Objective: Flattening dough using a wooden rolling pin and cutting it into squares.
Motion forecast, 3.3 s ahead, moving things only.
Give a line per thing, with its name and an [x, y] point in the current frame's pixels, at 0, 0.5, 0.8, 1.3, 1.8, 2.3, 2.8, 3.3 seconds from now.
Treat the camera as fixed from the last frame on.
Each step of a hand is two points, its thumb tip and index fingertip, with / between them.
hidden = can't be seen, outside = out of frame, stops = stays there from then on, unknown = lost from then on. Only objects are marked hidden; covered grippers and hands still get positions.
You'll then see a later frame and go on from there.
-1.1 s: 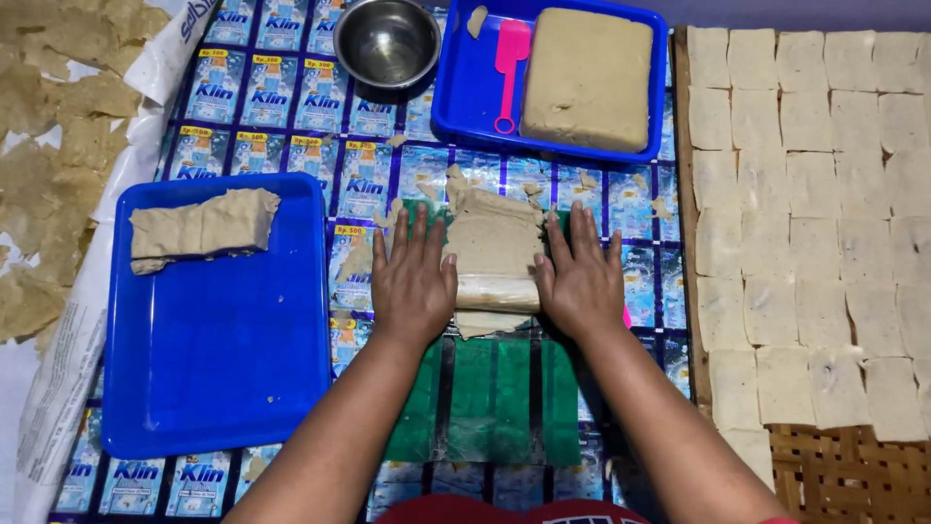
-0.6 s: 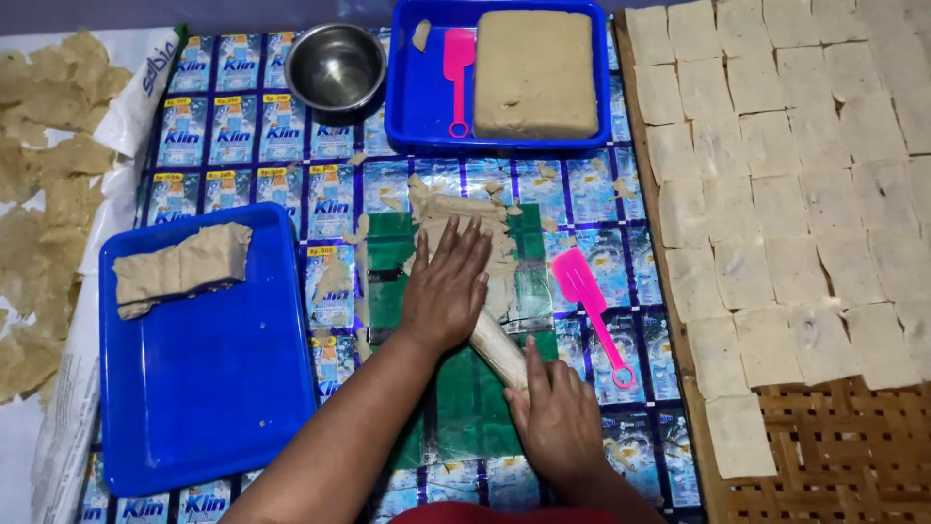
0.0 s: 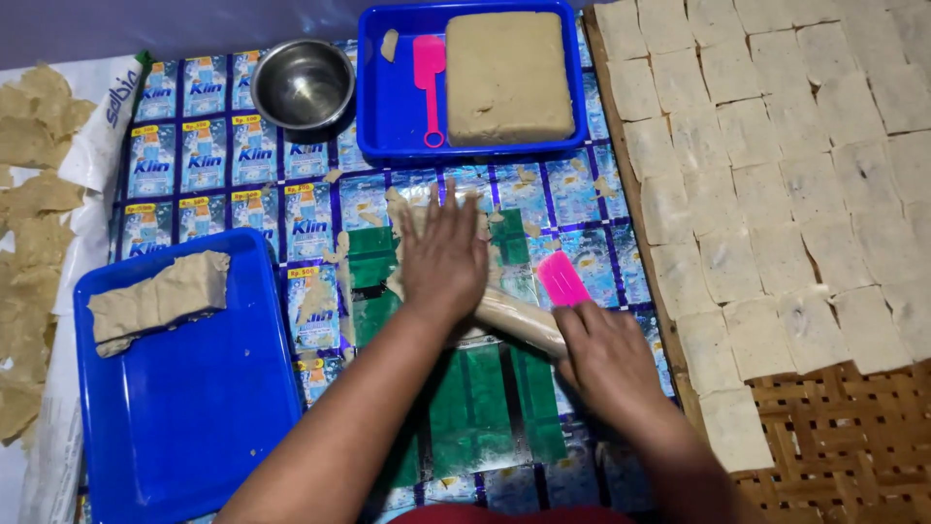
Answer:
wooden rolling pin: [492, 309] [416, 297] [411, 329] [428, 295] [406, 284] [358, 282] stops
pink plastic spatula: [573, 300] [573, 300] [573, 300] [573, 300] [581, 296] [550, 325] [513, 346] [501, 291]
left hand: [478, 232]/[470, 197] [384, 267]/[370, 231] [388, 329]/[370, 289] [404, 262]/[378, 227] [387, 346]/[338, 307] [395, 361]/[388, 314] stops
right hand: [566, 359]/[556, 318] [457, 270]/[467, 230] [467, 348]/[479, 292] [469, 272]/[487, 222] [553, 297]/[591, 268] [542, 313]/[557, 314] [509, 341]/[521, 330] [495, 280]/[512, 272]

